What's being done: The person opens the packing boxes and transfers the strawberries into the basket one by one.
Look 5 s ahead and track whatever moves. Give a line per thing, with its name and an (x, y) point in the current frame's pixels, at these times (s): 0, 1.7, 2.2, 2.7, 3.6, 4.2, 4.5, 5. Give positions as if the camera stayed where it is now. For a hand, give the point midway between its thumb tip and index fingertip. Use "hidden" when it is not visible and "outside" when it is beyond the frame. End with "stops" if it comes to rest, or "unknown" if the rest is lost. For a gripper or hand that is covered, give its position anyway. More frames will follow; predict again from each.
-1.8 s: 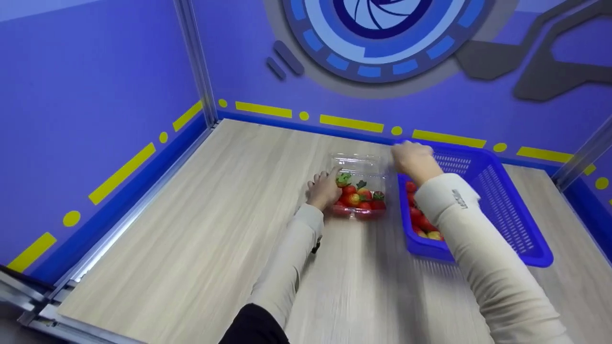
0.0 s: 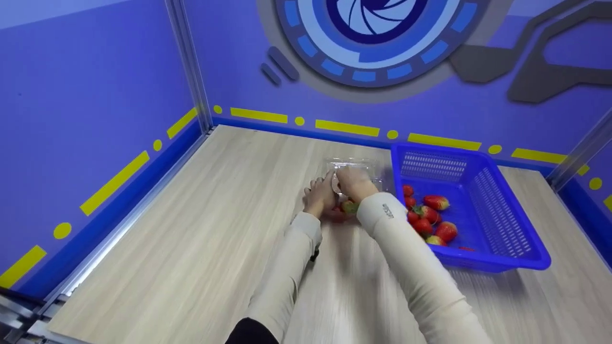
red strawberry: (362, 199) (362, 199) hidden hidden hidden (436, 213) hidden hidden
right hand: (347, 188) (385, 176) (359, 205) (356, 197) (435, 173) (430, 211) (395, 183) (361, 213)

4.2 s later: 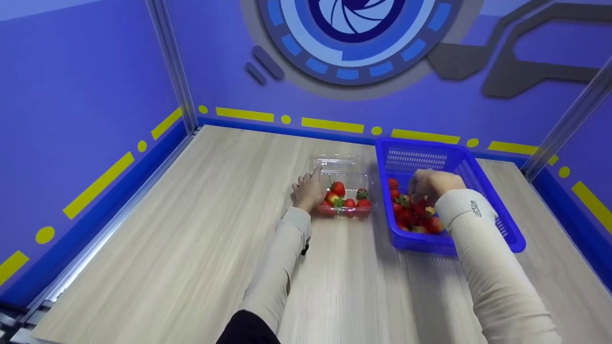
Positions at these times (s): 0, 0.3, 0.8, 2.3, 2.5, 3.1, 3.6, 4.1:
red strawberry: (350, 204) (350, 204) hidden (449, 209) (438, 211) hidden hidden hidden
right hand: (414, 202) (379, 176) (348, 207) (445, 210) (437, 210) (359, 183) (345, 206) unknown

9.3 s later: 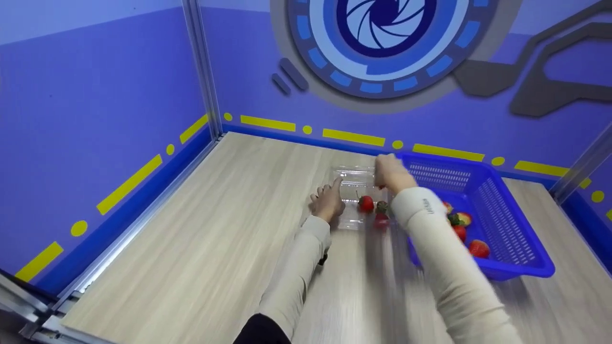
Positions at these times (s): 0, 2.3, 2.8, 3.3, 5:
round red strawberry: (365, 204) (365, 204) (365, 204) (365, 204) (353, 209)
right hand: (385, 185) (367, 209) (392, 180) (457, 224) (361, 219)

